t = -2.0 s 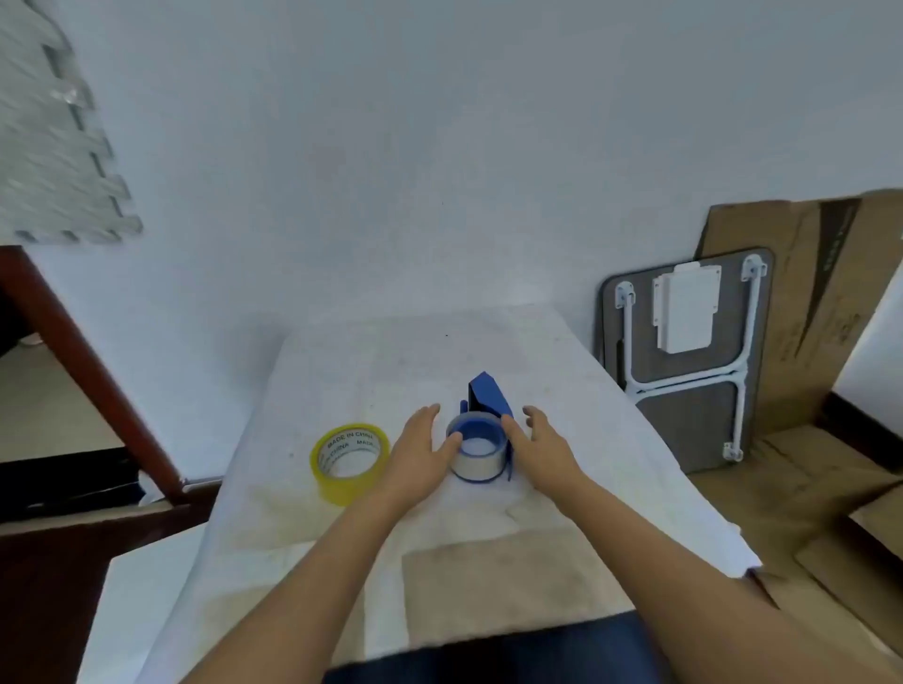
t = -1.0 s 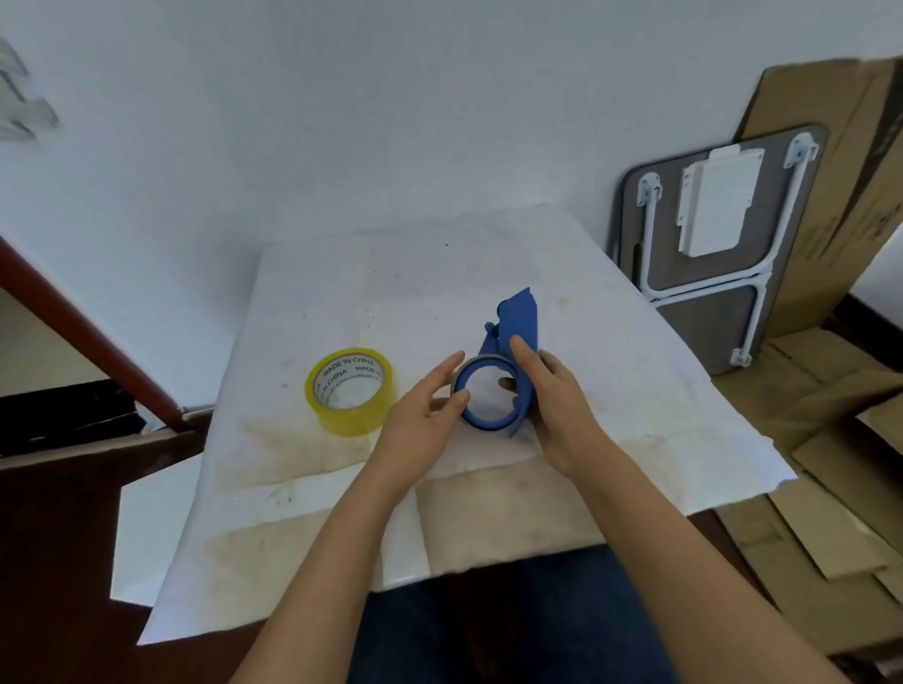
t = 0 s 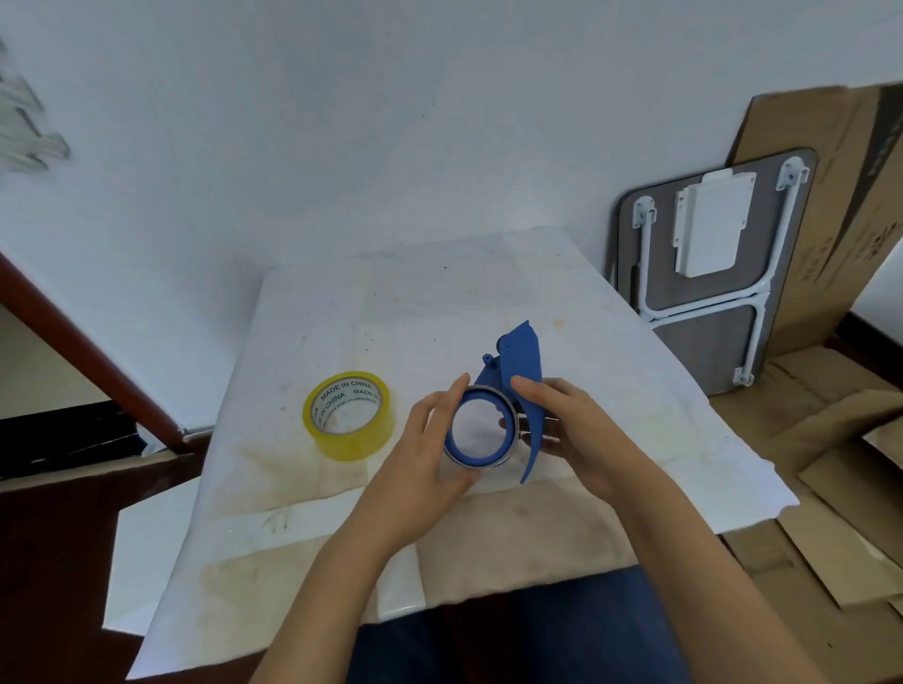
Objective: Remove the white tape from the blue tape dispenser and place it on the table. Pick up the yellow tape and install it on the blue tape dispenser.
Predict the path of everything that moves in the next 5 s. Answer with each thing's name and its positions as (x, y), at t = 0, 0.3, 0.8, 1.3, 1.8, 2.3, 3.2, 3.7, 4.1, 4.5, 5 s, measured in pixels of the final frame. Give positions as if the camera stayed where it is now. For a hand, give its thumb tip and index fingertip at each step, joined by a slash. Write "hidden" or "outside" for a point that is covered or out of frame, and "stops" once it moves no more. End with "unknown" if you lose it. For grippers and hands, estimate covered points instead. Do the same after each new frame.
blue tape dispenser: (508, 398) (499, 391) (500, 397) (512, 382) (518, 378) (524, 376) (524, 376) (524, 376) (524, 376) (524, 376) (517, 384)
white tape roll: (481, 426) (456, 412) (466, 423) (433, 360) (431, 348) (420, 344) stops
yellow tape roll: (348, 415) (348, 415) (348, 415) (348, 415) (348, 415) (348, 415) (337, 417) (439, 401) (503, 407) (504, 405) (431, 385)
left hand: (476, 464)/(462, 371) (487, 443)/(442, 359) (482, 457)/(452, 361) (456, 389)/(410, 313) (441, 374)/(415, 315) (392, 341)/(366, 296) (325, 391)/(324, 379) (404, 360)/(397, 361) (488, 384)/(462, 326) (519, 453)/(477, 317) (457, 405)/(394, 328)
right hand: (512, 382)/(511, 389) (503, 383)/(501, 391) (502, 384)/(503, 384) (513, 348)/(531, 349) (523, 341)/(540, 355) (486, 310)/(490, 290) (369, 410)/(372, 382) (461, 362)/(441, 363) (508, 357)/(486, 359) (522, 359)/(491, 365) (519, 370)/(543, 353)

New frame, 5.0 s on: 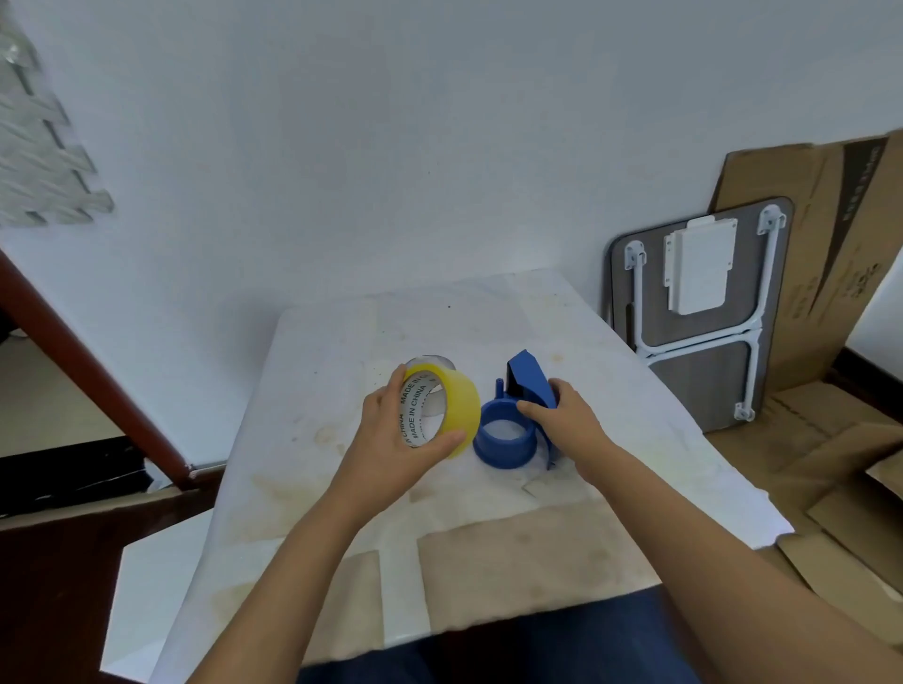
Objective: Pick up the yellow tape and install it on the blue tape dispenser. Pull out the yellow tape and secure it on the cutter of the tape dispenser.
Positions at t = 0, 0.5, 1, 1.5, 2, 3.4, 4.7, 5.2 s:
blue tape dispenser: (518, 412) (523, 398) (531, 402) (532, 400) (536, 399) (526, 412) (533, 400) (502, 384)
yellow tape roll: (437, 409) (442, 405) (476, 407) (472, 405) (485, 416) (482, 418) (517, 447) (484, 429)
left hand: (461, 431)/(403, 359) (469, 431)/(418, 350) (508, 445)/(459, 348) (500, 443)/(455, 338) (512, 463)/(474, 350) (502, 458)/(468, 355) (503, 433)/(516, 435) (505, 434)/(490, 396)
right hand: (520, 399)/(542, 384) (534, 382)/(536, 358) (517, 384)/(525, 389) (514, 388)/(541, 386) (518, 381)/(537, 389) (525, 376)/(524, 408) (547, 386)/(513, 391) (544, 384)/(532, 379)

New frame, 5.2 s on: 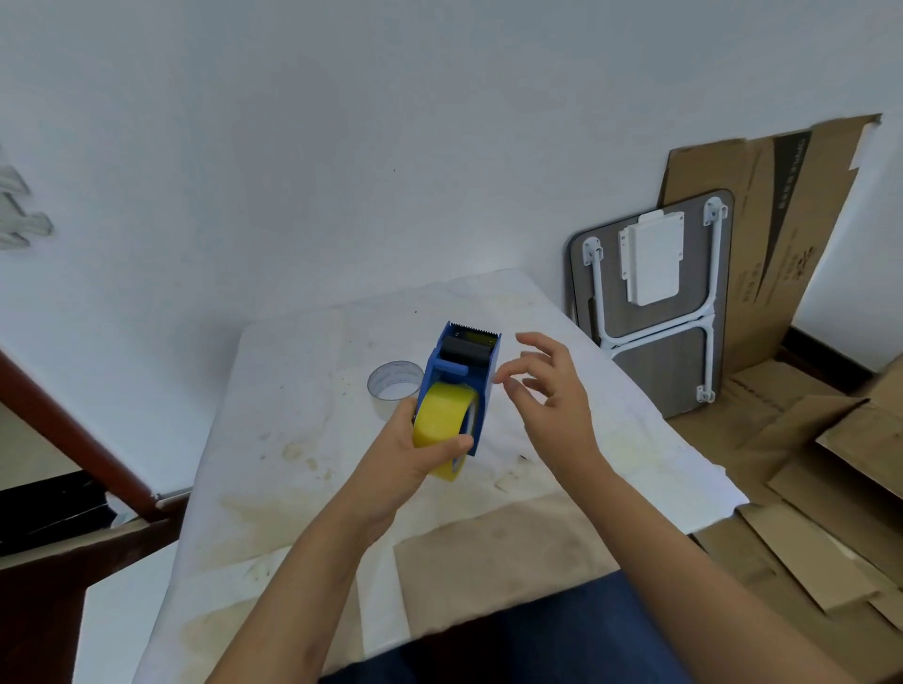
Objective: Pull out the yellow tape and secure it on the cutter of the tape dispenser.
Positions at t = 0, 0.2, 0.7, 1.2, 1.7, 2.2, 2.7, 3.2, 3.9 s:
blue tape dispenser: (461, 384) (456, 382) (446, 370) (451, 378) (455, 384) (458, 385) (446, 386) (448, 389) (454, 405)
yellow tape roll: (444, 429) (442, 425) (437, 417) (447, 424) (450, 428) (448, 429) (434, 431) (437, 438) (446, 453)
left hand: (471, 432)/(455, 396) (473, 428)/(451, 398) (468, 423)/(446, 395) (478, 445)/(457, 401) (466, 431)/(461, 407) (470, 430)/(460, 410) (460, 434)/(448, 406) (464, 451)/(454, 419) (456, 455)/(466, 434)
right hand: (507, 381)/(494, 377) (474, 386)/(471, 381) (470, 367)/(481, 380) (477, 349)/(483, 357) (477, 340)/(478, 350) (486, 326)/(485, 339) (457, 358)/(467, 358) (465, 347)/(466, 350) (478, 341)/(480, 347)

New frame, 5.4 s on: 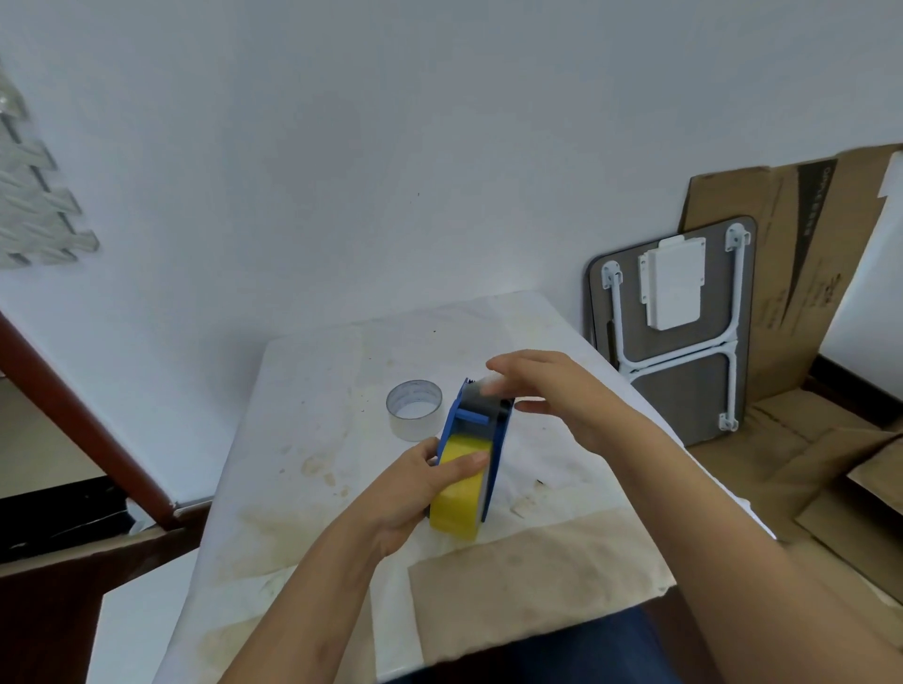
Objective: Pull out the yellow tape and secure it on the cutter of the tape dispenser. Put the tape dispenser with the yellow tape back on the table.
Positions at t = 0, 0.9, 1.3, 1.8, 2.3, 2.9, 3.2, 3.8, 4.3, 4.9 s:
blue tape dispenser: (476, 436) (473, 429) (473, 438) (474, 441) (475, 440) (478, 436) (481, 437) (478, 446) (469, 427) (481, 411)
yellow tape roll: (461, 484) (461, 481) (459, 489) (458, 491) (459, 490) (461, 489) (461, 489) (455, 496) (450, 473) (458, 445)
left hand: (494, 459)/(476, 447) (485, 465)/(477, 443) (482, 487)/(481, 449) (472, 518)/(483, 473) (486, 487)/(492, 461) (483, 499)/(492, 459) (474, 500)/(489, 456) (450, 493)/(462, 471) (429, 438)/(452, 435) (435, 395)/(458, 395)
right hand: (493, 365)/(484, 369) (476, 363)/(486, 376) (483, 363)/(491, 377) (484, 357)/(490, 374) (489, 356)/(493, 375) (498, 353)/(500, 374) (494, 369)/(499, 385) (485, 396)/(458, 408) (482, 370)/(450, 386) (480, 365)/(465, 386)

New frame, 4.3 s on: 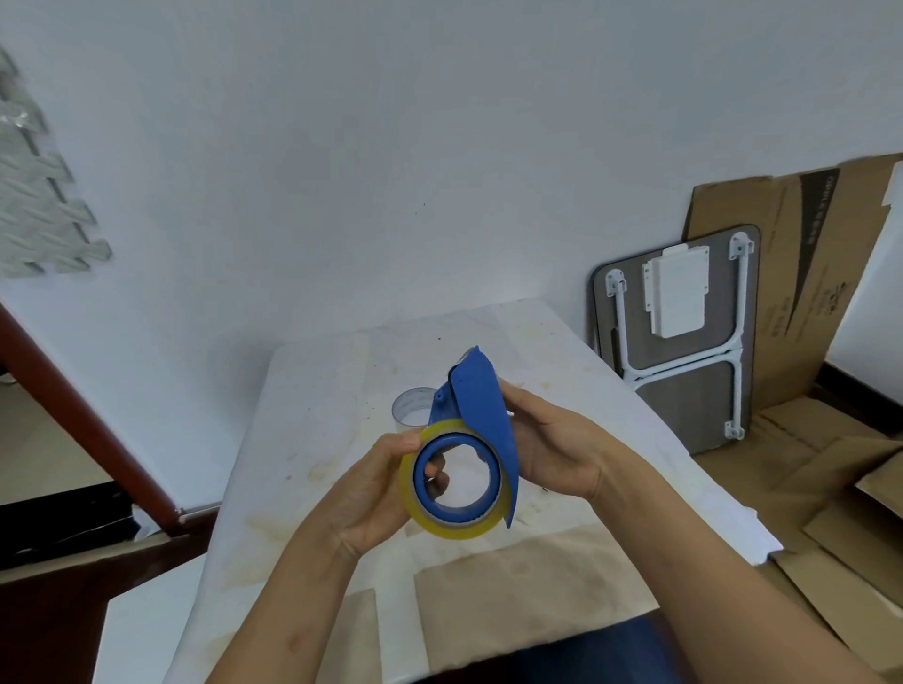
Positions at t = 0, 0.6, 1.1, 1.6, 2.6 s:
blue tape dispenser: (474, 434) (486, 418) (493, 407) (503, 395) (507, 361)
yellow tape roll: (456, 479) (463, 451) (484, 445) (514, 406) (555, 354)
left hand: (435, 445)/(458, 442) (440, 402)/(463, 402) (475, 392)/(469, 377) (492, 414)/(481, 369) (439, 404)/(408, 359)
right hand: (487, 378)/(455, 394) (485, 373)/(470, 393) (487, 367)/(502, 372) (485, 374)/(513, 364) (494, 376)/(507, 340)

